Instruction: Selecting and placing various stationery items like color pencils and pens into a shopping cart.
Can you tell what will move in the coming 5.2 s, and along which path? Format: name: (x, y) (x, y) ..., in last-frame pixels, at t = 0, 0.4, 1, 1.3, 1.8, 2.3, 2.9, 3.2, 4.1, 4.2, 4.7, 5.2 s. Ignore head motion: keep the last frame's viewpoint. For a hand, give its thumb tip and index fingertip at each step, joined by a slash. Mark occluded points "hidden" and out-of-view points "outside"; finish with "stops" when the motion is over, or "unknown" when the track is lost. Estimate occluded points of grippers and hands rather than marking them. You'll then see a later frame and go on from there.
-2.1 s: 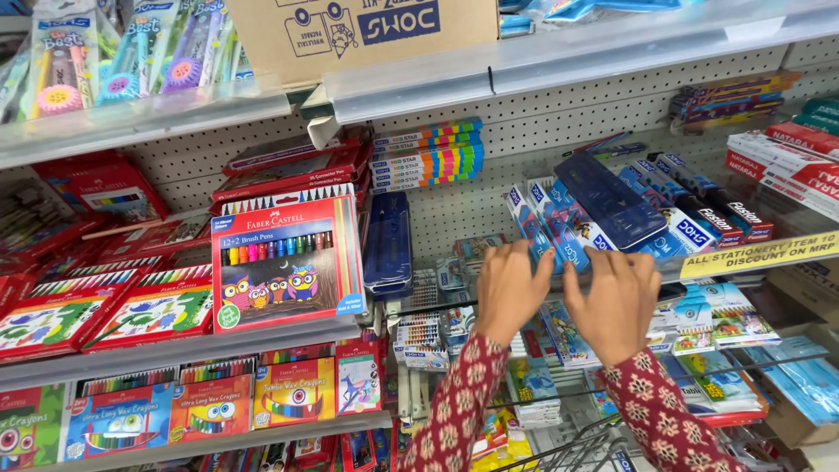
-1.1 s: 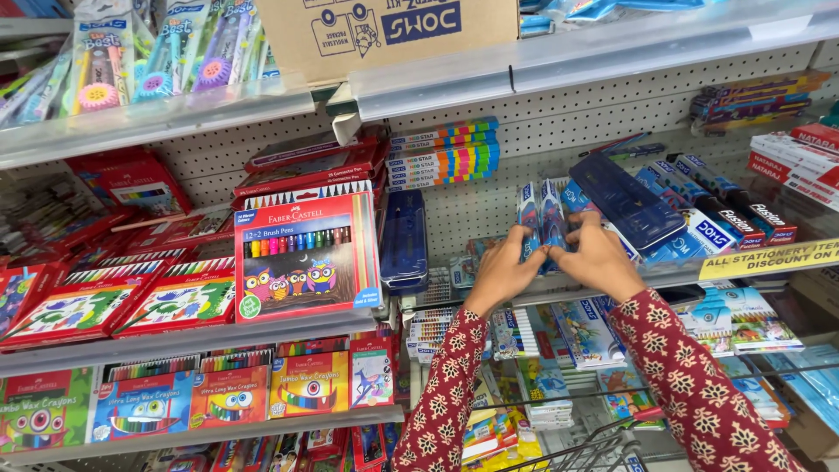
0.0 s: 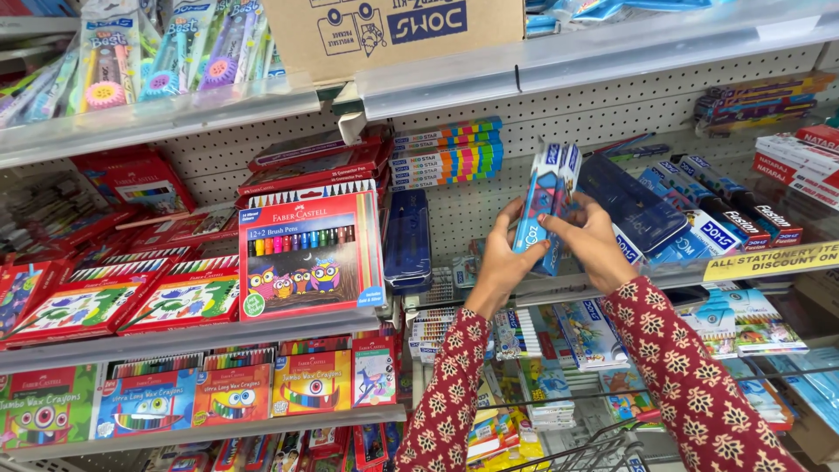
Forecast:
pair of blue DOMS pencil boxes: (548, 206) (539, 199) (487, 411) outside outside outside outside outside outside outside hidden hidden
grey cleaning cloth: hidden hidden hidden hidden hidden hidden hidden hidden outside outside outside (484, 404)
left hand: (548, 244)/(526, 201) (551, 257)/(514, 202) outside/(463, 420) outside outside outside outside outside outside outside outside (385, 447)/(380, 426)
right hand: (544, 219)/(566, 195) (541, 221)/(553, 180) (517, 471)/(521, 407) outside outside outside outside outside outside outside outside (545, 419)/(533, 358)

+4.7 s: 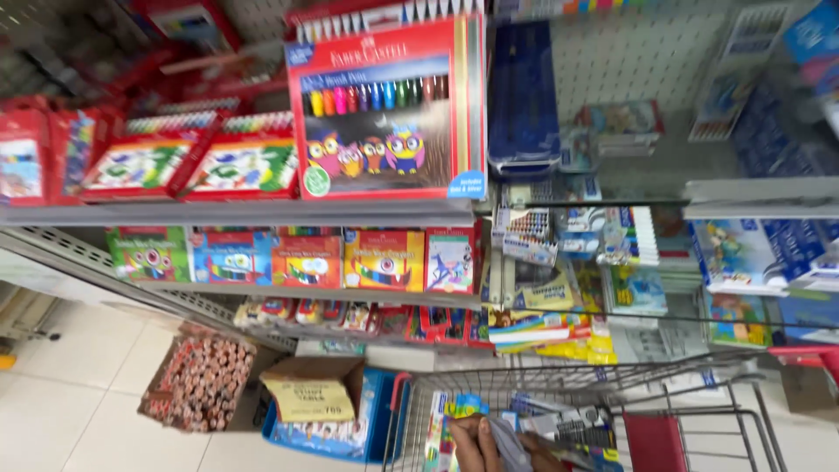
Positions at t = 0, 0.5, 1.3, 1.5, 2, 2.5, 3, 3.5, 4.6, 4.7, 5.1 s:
grey cleaning cloth: (506, 446) (572, 299) (604, 157) (597, 151) (652, 141) (624, 161) (593, 111) (651, 122) (714, 155) (706, 159) (693, 140)
left hand: (482, 423)/(480, 426) (461, 326)/(457, 305) (604, 224)/(602, 183) (608, 201)/(598, 166) (639, 194)/(655, 170) (610, 218)/(612, 190) (619, 171)/(606, 154) (643, 157)/(662, 137) (625, 171)/(665, 149) (610, 183)/(651, 161) (627, 167)/(627, 154)
right hand: outside/(512, 454) (635, 323)/(637, 258) (573, 142)/(555, 106) (571, 132)/(566, 96) (629, 127)/(646, 92) (607, 150)/(620, 112) (577, 109)/(574, 74) (639, 96)/(657, 65) (695, 117)/(741, 95) (695, 126)/(745, 110) (708, 145)/(717, 109)

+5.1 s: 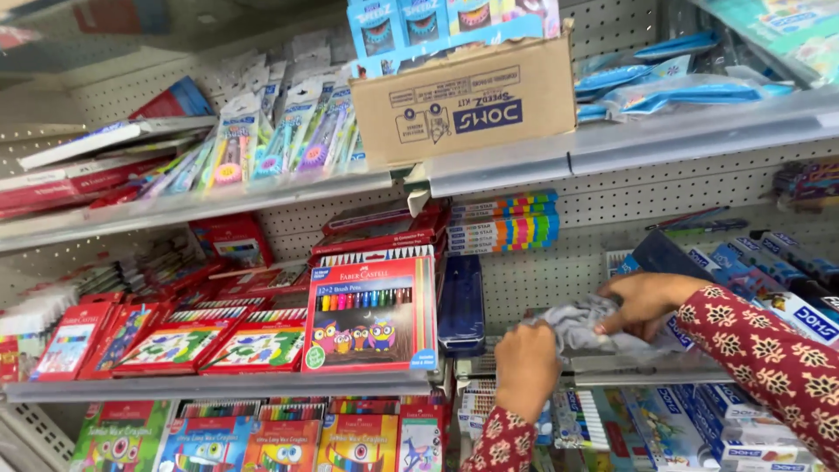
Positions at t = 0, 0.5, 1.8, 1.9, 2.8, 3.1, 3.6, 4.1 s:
grey cleaning cloth: (587, 328) (519, 302) (584, 332) (574, 337) outside outside outside outside
left hand: (545, 352)/(544, 341) (549, 333)/(530, 331) (534, 381)/(563, 351) (526, 389)/(549, 356) outside outside outside outside
right hand: (599, 331)/(602, 303) (542, 308)/(527, 282) (610, 345)/(609, 321) (595, 342)/(604, 328) outside outside outside outside

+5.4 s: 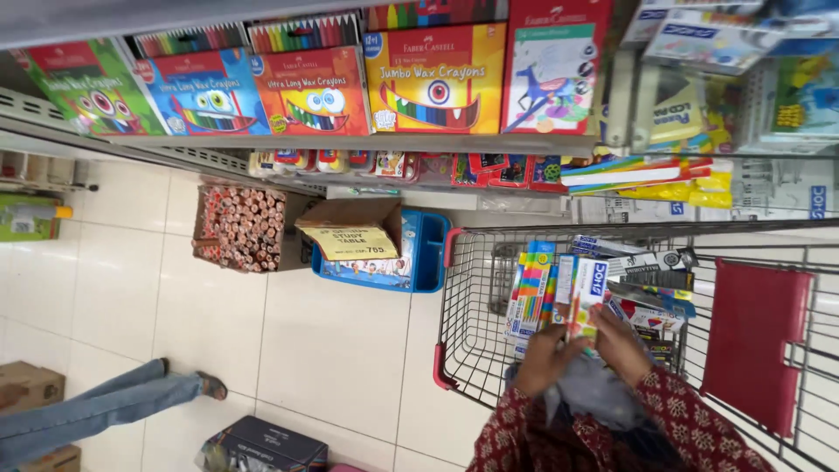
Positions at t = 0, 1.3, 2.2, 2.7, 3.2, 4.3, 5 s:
grey cleaning cloth: (590, 387) (635, 349) (570, 335) (573, 320) (655, 366) (586, 347) hidden
white and green DOMS pencil box: (586, 304) (732, 400) (656, 351) (659, 365) (724, 339) (722, 349) (693, 219)
left hand: (585, 340)/(577, 329) (635, 308)/(628, 285) (663, 425)/(682, 390) (669, 362)/(691, 340) (679, 390)/(660, 332) (612, 371)/(610, 350) (647, 308)/(633, 235)
right hand: (595, 310)/(576, 304) (677, 373)/(672, 352) (709, 324)/(639, 300) (700, 313)/(644, 292) (766, 305)/(688, 273) (746, 297)/(682, 280) (685, 268)/(714, 212)

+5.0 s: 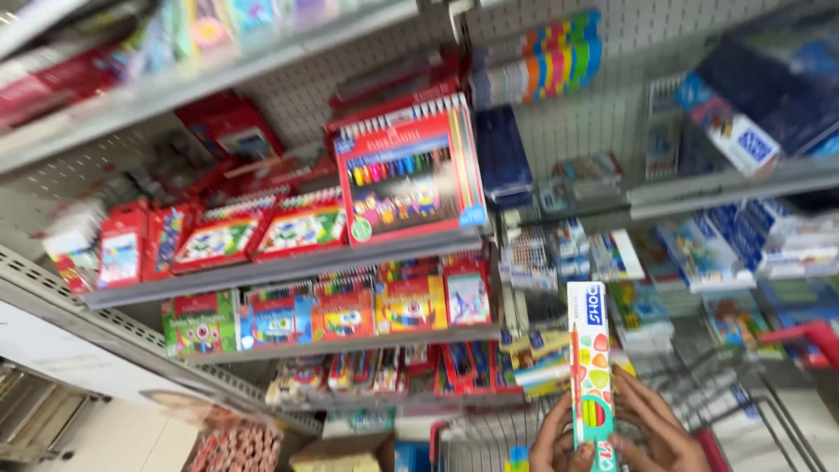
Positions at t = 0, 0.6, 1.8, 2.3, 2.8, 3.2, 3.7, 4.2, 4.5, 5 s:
white and green DOMS pencil box: (591, 374) (566, 236) (545, 173) stops
left hand: (592, 441)/(570, 395) (577, 265)/(554, 237) (557, 234)/(548, 211) (535, 359)/(524, 339) outside outside outside outside outside outside
right hand: (626, 426)/(622, 381) (590, 307)/(590, 269) (566, 209)/(560, 191) (580, 370)/(568, 360) outside outside outside outside outside outside

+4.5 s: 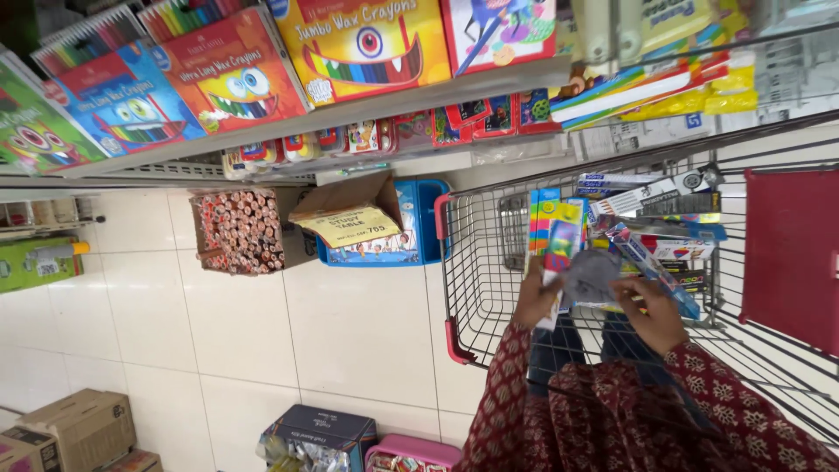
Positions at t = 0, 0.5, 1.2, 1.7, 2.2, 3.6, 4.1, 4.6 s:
grey cleaning cloth: (593, 277) (603, 263) (643, 276) (679, 190) (616, 225) (639, 277) hidden hidden
multicoloured DOMS pencil box: (560, 258) (664, 247) (700, 255) (659, 284) (657, 276) (703, 200) (836, 34) hidden
left hand: (561, 274)/(547, 258) (587, 292)/(592, 275) (706, 342)/(705, 321) (687, 234)/(679, 209) (634, 245)/(630, 224) (650, 309)/(638, 264) (763, 221)/(737, 103) outside
right hand: (622, 297)/(613, 283) (684, 236)/(662, 232) (759, 220)/(694, 210) (688, 249)/(673, 229) (697, 238)/(649, 232) (705, 241)/(734, 169) (785, 188)/outside unknown

